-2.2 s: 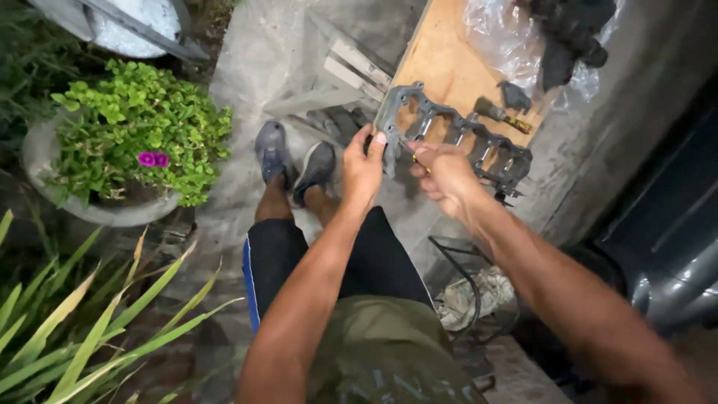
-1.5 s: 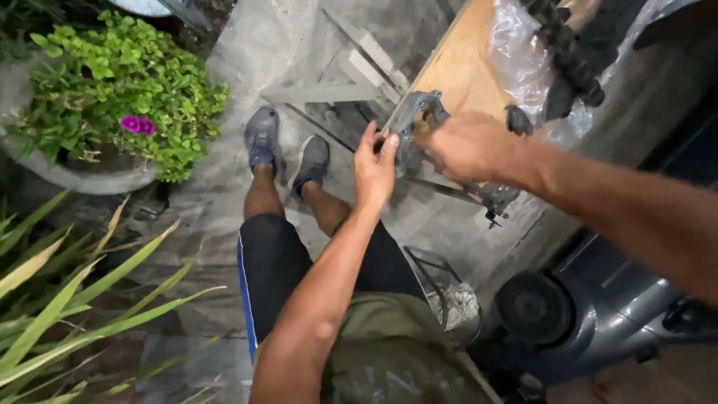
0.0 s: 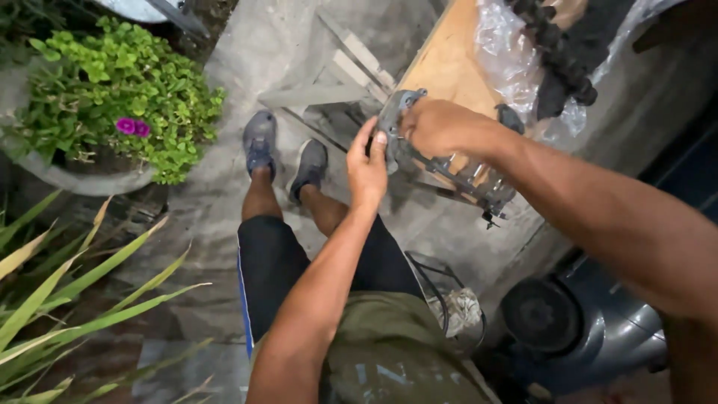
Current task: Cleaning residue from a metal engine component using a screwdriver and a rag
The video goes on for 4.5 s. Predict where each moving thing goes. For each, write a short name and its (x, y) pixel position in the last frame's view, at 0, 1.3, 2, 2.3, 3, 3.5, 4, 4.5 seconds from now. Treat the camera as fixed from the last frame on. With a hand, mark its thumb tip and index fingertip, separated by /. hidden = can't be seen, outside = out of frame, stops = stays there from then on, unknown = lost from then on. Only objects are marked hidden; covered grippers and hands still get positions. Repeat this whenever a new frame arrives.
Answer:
yellow and black screwdriver: hidden (419, 270) (406, 267) (421, 274) (474, 298) (493, 289) (515, 204) (547, 224)
long gray rag: (395, 151) (379, 210) (385, 219) (405, 227) (465, 270) (468, 259) (500, 213) (530, 229)
left hand: (382, 133)/(377, 116) (388, 252)/(376, 230) (372, 251)/(384, 245) (384, 252)/(401, 241) (457, 285)/(464, 277) (476, 256)/(452, 229) (487, 210)/(469, 204) (506, 230)/(494, 219)
right hand: (405, 141)/(400, 143) (397, 271)/(411, 249) (391, 260)/(398, 257) (407, 268)/(418, 268) (469, 296)/(467, 292) (483, 284)/(486, 282) (506, 198)/(503, 196) (531, 222)/(528, 218)

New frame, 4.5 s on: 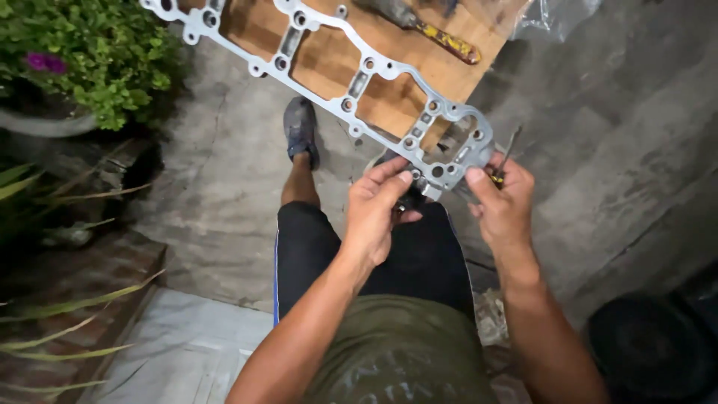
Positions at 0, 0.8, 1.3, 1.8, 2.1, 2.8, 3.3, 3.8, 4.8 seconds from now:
yellow and black screwdriver: (499, 171) (467, 159) (496, 218) (446, 168) (450, 182) (452, 190) (470, 190) (439, 176) hidden
long gray rag: (469, 180) (448, 170) (458, 193) (426, 164) (426, 163) (436, 155) (429, 156) (433, 156) hidden
ladder-shaped metal engine component: (309, 58) (320, 63) (323, 80) stops
left hand: (408, 175)/(406, 161) (403, 170)/(395, 154) (401, 167)/(394, 153) (414, 173)/(389, 141) (424, 171)/(392, 142) (420, 170)/(390, 142) (419, 172)/(387, 141) (428, 183)/(386, 137) (431, 178)/(392, 136)
right hand: (466, 166)/(471, 162) (446, 157)/(452, 155) (470, 214)/(475, 207) (426, 171)/(431, 141) (433, 184)/(442, 145) (444, 196)/(440, 184) (461, 197)/(456, 179) (443, 190)/(442, 187) (424, 183)/(431, 178)

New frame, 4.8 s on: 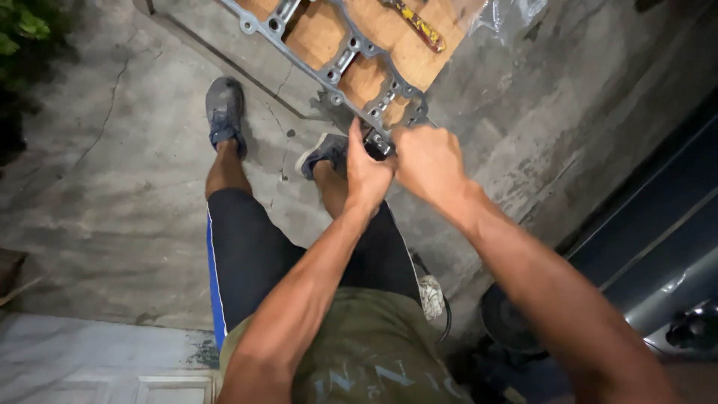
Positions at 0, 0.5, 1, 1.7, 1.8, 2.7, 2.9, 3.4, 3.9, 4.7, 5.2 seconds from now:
yellow and black screwdriver: hidden hidden hidden hidden hidden hidden hidden hidden (432, 70) (424, 38) (424, 38)
long gray rag: hidden hidden hidden hidden hidden hidden hidden hidden (416, 134) (418, 134) (423, 152)
left hand: (402, 152)/(362, 110) (408, 154)/(361, 112) (407, 154)/(361, 119) (407, 155)/(361, 116) (406, 155)/(361, 116) (405, 154)/(363, 117) (406, 154)/(365, 116) (410, 152)/(368, 114) (408, 149)/(361, 113) (385, 121)/(349, 112) (387, 122)/(347, 110)
right hand: (399, 155)/(404, 151) (412, 158)/(408, 156) (421, 168)/(423, 166) (411, 160)/(410, 159) (409, 157)/(410, 157) (401, 149)/(410, 155) (400, 150)/(410, 152) (406, 153)/(412, 157) (430, 77)/(422, 48) (413, 144)/(419, 147) (441, 156)/(445, 153)

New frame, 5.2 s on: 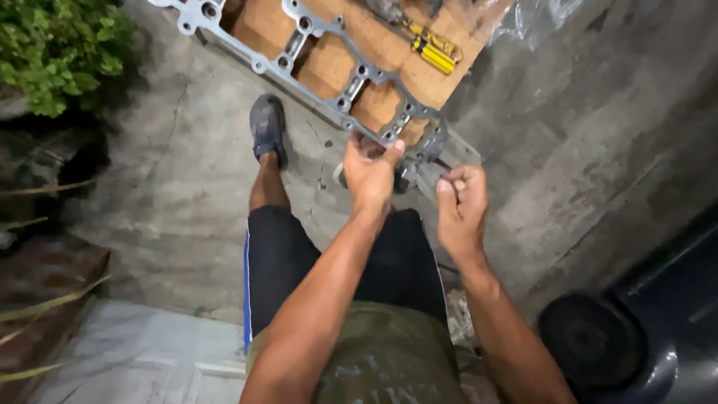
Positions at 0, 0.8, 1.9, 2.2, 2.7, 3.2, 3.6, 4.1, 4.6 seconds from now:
long gray rag: (433, 177) (562, 249) (499, 220) (492, 222) (409, 258) (416, 232) (424, 217) (416, 214) (432, 210)
left hand: (400, 144)/(362, 131) (369, 163)/(341, 141) (290, 216)/(289, 216) (314, 208)/(319, 206) (418, 285)/(426, 246) (420, 255)/(421, 243) (424, 240)/(421, 219) (408, 225)/(405, 218) (419, 212)/(410, 192)
right hand: (450, 182)/(455, 179) (651, 316)/(654, 311) (540, 252)/(546, 244) (517, 256)/(524, 249) (420, 282)/(420, 267) (452, 248)/(446, 236) (422, 235)/(427, 224) (417, 229)/(418, 226) (428, 211)/(435, 205)

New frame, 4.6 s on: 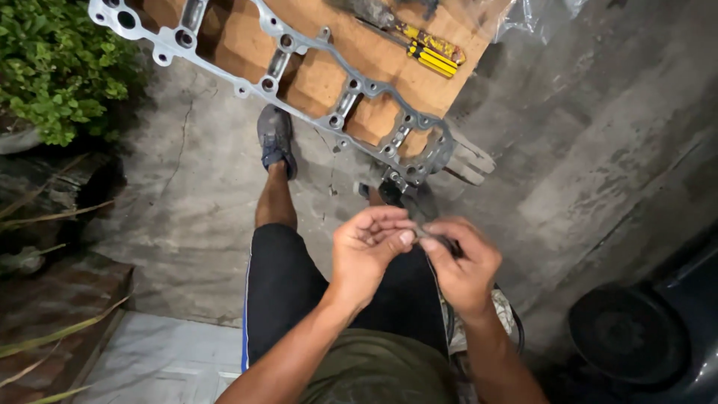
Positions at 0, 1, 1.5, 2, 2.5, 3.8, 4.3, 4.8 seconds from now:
long gray rag: (426, 230) (446, 235) (443, 230) (445, 231) (451, 164) (419, 158) (416, 159) (410, 177)
left hand: (412, 233)/(402, 210) (436, 249)/(435, 237) (432, 246)/(432, 240) (447, 250)/(450, 241) (368, 187)/(349, 173) (396, 149)/(393, 136) (392, 162)/(384, 140) (397, 178)/(394, 168)
right hand: (420, 234)/(428, 227) (437, 249)/(456, 238) (443, 252)/(451, 244) (448, 250)/(457, 243) (443, 152)/(447, 148) (418, 167)/(430, 138) (411, 162)/(418, 158) (396, 180)/(409, 171)

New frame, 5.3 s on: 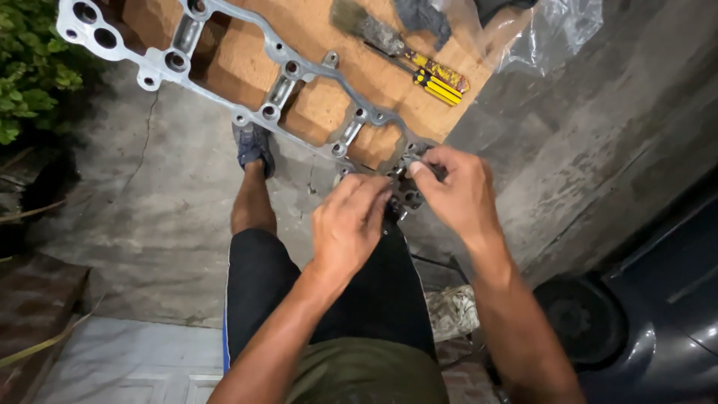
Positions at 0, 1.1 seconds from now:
left hand: (389, 190)/(393, 183) (390, 200)/(407, 167)
right hand: (415, 170)/(421, 167) (417, 167)/(415, 152)

